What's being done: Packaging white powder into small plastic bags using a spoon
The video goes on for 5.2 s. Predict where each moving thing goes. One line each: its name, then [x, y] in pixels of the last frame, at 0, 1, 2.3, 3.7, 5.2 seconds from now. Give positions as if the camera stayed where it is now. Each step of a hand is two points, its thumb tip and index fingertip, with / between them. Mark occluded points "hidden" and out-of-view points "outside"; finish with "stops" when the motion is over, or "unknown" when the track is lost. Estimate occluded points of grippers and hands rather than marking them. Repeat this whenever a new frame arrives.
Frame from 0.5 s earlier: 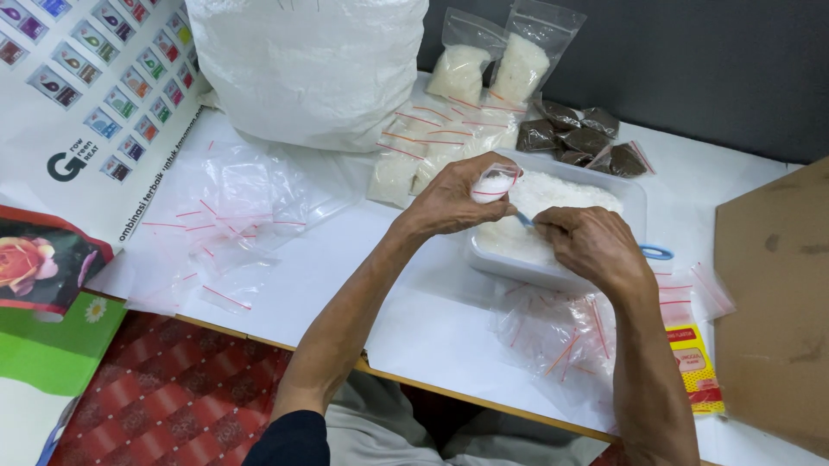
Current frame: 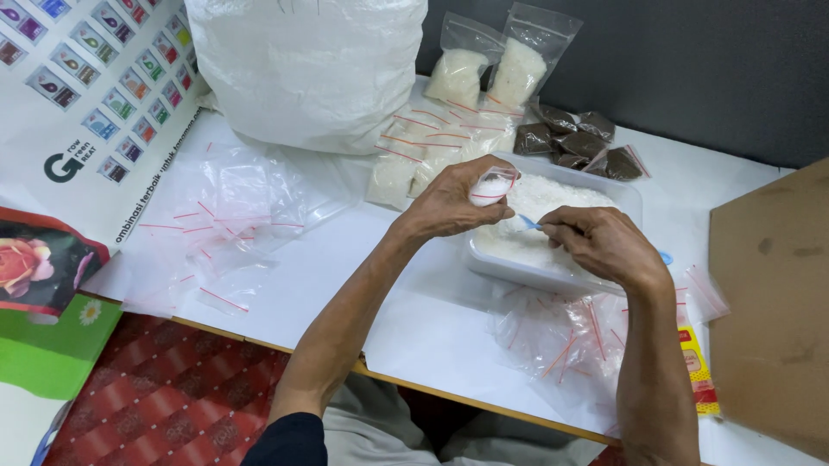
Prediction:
blue plastic spoon: [662, 256] [670, 245] [648, 240] [674, 243] [688, 252]
small zip bag of white powder: [491, 188] [502, 201] [494, 194] [505, 206] [523, 196]
left hand: [509, 211]/[518, 178] [501, 220]/[517, 184] [506, 214]/[520, 180] [504, 222]/[523, 187] [551, 220]/[559, 167]
right hand: [552, 229]/[539, 227] [550, 205]/[542, 203] [547, 236]/[536, 237] [554, 211]/[547, 209] [576, 190]/[574, 177]

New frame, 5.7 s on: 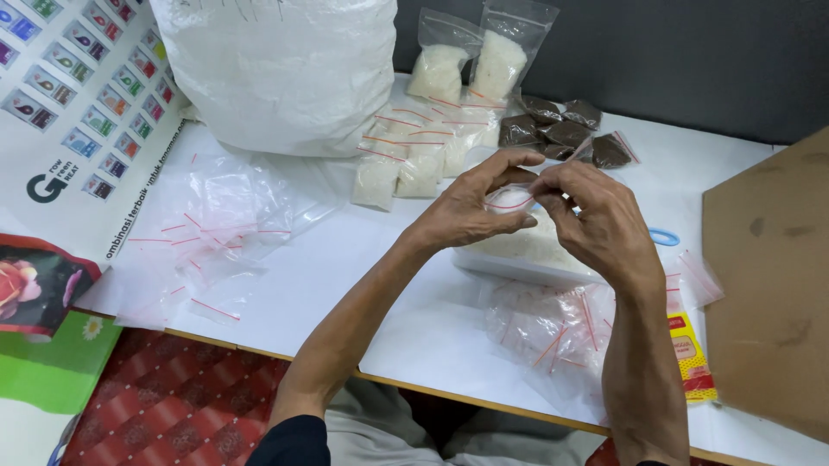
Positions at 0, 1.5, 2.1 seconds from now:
small zip bag of white powder: [510, 201] [521, 183] [513, 193]
left hand: [536, 220]/[542, 157] [503, 215]/[491, 126] [511, 210]/[517, 151]
right hand: [538, 190]/[532, 191] [558, 170]/[564, 171] [539, 192]/[542, 184]

